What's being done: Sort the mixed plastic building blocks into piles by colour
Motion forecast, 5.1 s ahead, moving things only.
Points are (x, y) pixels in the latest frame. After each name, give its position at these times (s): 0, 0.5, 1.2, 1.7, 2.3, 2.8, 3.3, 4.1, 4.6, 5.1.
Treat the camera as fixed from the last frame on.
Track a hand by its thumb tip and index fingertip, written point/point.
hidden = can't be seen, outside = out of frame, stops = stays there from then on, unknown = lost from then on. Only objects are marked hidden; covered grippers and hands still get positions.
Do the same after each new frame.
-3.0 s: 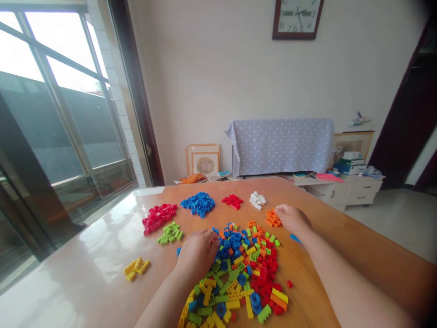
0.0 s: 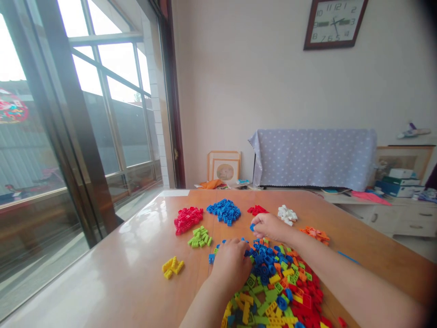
small blue block: (253, 228) (236, 222) hidden hidden hidden hidden hidden hidden hidden hidden
small blue block: hidden hidden hidden (235, 237) (240, 222) hidden hidden hidden hidden hidden
left hand: (247, 260)/(252, 253) (245, 259)/(249, 252) (239, 252)/(239, 237) (235, 243)/(234, 231) (230, 236)/(227, 229) (223, 238)/(226, 231) (238, 250)/(240, 245) (221, 245)/(221, 242) (218, 249)/(220, 249) (219, 249)/(223, 246)
right hand: (251, 229)/(250, 226) (238, 226)/(238, 223) (238, 220)/(239, 220) (237, 236)/(235, 235) (237, 218)/(239, 220) (245, 215)/(245, 213) (267, 239)/(260, 234) (260, 237)/(251, 234) (244, 224)/(240, 221) (239, 216)/(240, 215)

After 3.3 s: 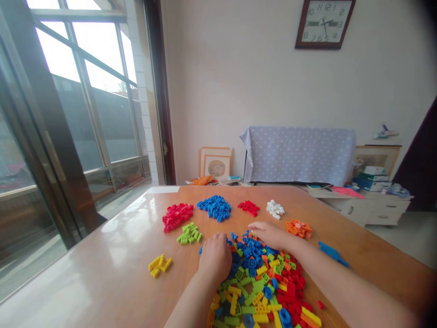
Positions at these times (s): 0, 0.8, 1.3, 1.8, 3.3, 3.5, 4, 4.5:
left hand: (227, 245)/(229, 240) (210, 240)/(211, 238) (207, 245)/(210, 245) (208, 245)/(212, 242) (214, 237)/(217, 238) (221, 242)/(224, 242) (225, 243)/(229, 243) (230, 241)/(230, 245)
right hand: (255, 233)/(249, 228) (249, 231)/(240, 228) (233, 219)/(230, 216) (229, 211)/(230, 210) (282, 224)/(276, 221) (275, 234)/(267, 227) (284, 230)/(278, 225) (286, 240)/(285, 242)

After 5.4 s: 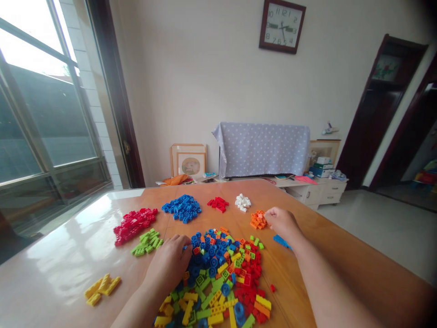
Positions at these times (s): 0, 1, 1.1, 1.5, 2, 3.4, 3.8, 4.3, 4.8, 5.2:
small lime green block: (262, 246) (262, 246) (262, 246) (255, 242) hidden (154, 240) (152, 236) hidden hidden hidden
lime green block: hidden hidden hidden hidden hidden hidden hidden (219, 245) (216, 245) (153, 239)
left hand: (191, 245)/(191, 249) (190, 246)/(190, 250) (190, 247)/(191, 251) (199, 250)/(200, 254) (200, 249)/(202, 252) (154, 244)/(157, 240) (153, 239)/(156, 231) (218, 256)/(220, 246) (214, 251)/(216, 245) (157, 240)/(157, 237)

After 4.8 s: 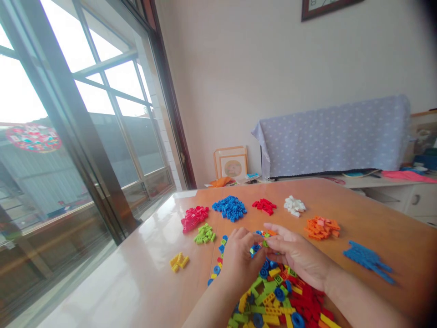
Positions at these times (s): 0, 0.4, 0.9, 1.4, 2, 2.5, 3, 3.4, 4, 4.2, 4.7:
lime green block: (265, 244) (209, 230) hidden hidden hidden hidden hidden hidden hidden hidden hidden
left hand: (263, 249)/(265, 244) (212, 231)/(212, 229) (203, 234)/(205, 230) (237, 234)/(239, 234) (245, 240)/(247, 245) stops
right hand: (270, 239)/(266, 226) (286, 228)/(284, 224) (300, 221)/(300, 218) (309, 236)/(308, 237) (295, 253)/(287, 248) (290, 246)/(289, 247) (320, 222)/(318, 220) (316, 225)/(316, 226) (310, 232)/(309, 233) (302, 250)/(302, 249) (286, 254)/(288, 254)

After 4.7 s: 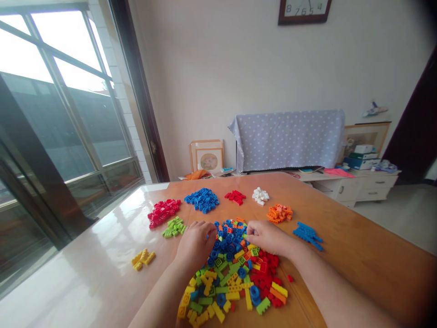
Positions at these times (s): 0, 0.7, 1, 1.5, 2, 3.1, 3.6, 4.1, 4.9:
yellow block: hidden hidden hidden (252, 246) (250, 243) (202, 228) (165, 248) (139, 279) (147, 266)
left hand: (216, 231)/(217, 235) (218, 234)/(219, 237) (218, 236)/(219, 240) (218, 235)/(219, 240) (222, 237)/(223, 241) (200, 231)/(201, 230) (163, 253)/(162, 252) (138, 285)/(135, 278) (143, 272)/(143, 272)
right hand: (249, 239)/(251, 239) (238, 244)/(237, 239) (245, 239)/(243, 238) (258, 234)/(258, 236) (254, 245)/(253, 245) (246, 228)/(245, 231) (271, 225)/(268, 227) (273, 226)/(270, 227) (275, 222)/(272, 226)

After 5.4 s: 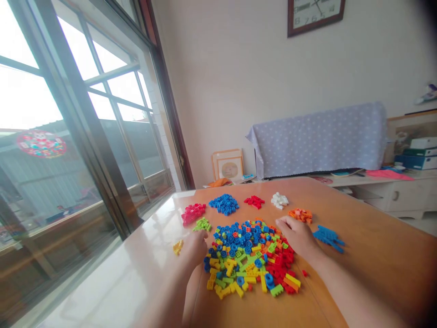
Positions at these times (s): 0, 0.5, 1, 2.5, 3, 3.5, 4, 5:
long red block: hidden (215, 244) (228, 230) (260, 208) (258, 204) hidden hidden hidden
left hand: (202, 243)/(208, 239) (211, 246)/(213, 244) (222, 235)/(224, 233) (220, 217)/(221, 221) (219, 216)/(220, 222) (218, 216)/(218, 221) (222, 230)/(225, 227) (240, 242)/(244, 237)
right hand: (278, 222)/(283, 232) (275, 223)/(278, 233) (269, 228)/(270, 236) (263, 208)/(266, 213) (259, 203)/(261, 206) (265, 206)/(267, 211) (262, 229)/(263, 235) (260, 236)/(258, 239)

